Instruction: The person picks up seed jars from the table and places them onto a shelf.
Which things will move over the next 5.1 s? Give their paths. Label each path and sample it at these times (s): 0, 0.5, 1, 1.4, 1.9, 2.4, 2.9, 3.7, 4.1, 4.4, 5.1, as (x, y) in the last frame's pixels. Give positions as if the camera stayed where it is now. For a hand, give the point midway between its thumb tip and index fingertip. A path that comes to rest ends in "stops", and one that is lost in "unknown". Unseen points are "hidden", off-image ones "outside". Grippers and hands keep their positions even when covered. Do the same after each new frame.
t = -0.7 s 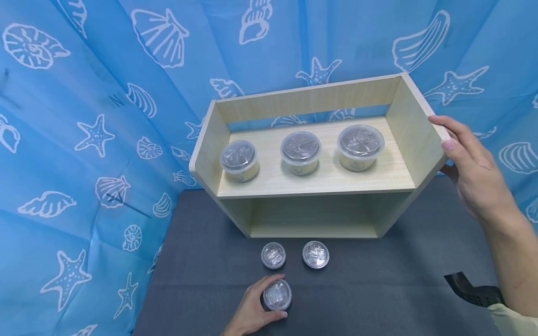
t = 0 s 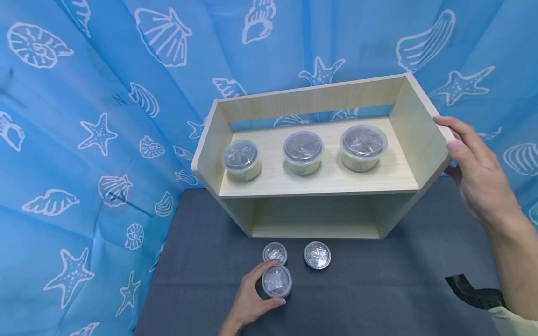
small clear lidded seed jar: (277, 282) (267, 260) (264, 244) (263, 234) (263, 225) stops
left hand: (287, 280) (277, 258) (271, 242) (269, 233) (270, 224) (272, 219) (272, 221) (269, 223) (267, 235) (269, 244) (281, 253)

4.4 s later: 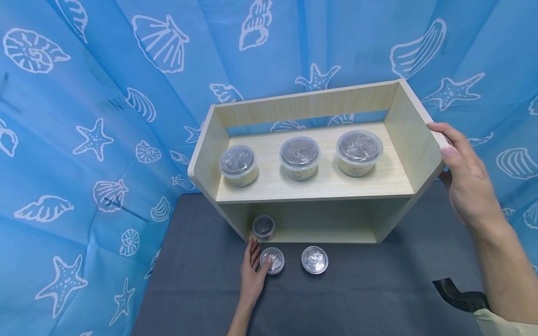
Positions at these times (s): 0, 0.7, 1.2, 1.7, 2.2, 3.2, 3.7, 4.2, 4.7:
small clear lidded seed jar: (272, 260) (272, 261) (275, 262) (278, 256) (282, 249) (292, 230) (296, 227) stops
left hand: (266, 249) (278, 258) (282, 258) (284, 253) (288, 247) (299, 227) (302, 225) stops

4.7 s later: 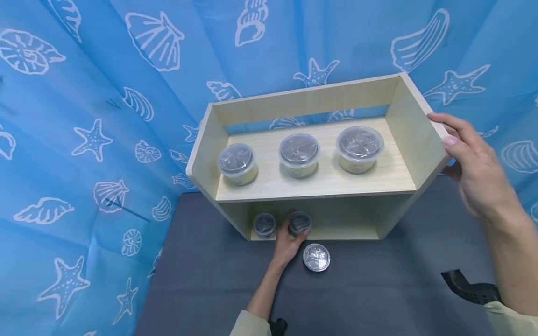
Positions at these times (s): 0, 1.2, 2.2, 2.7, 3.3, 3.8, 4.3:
small clear lidded seed jar: (316, 258) (316, 258) (316, 258) (317, 257) (332, 250) (346, 236) (347, 227)
left hand: (305, 221) (297, 241) (319, 258) (324, 256) (338, 248) (352, 235) (353, 225)

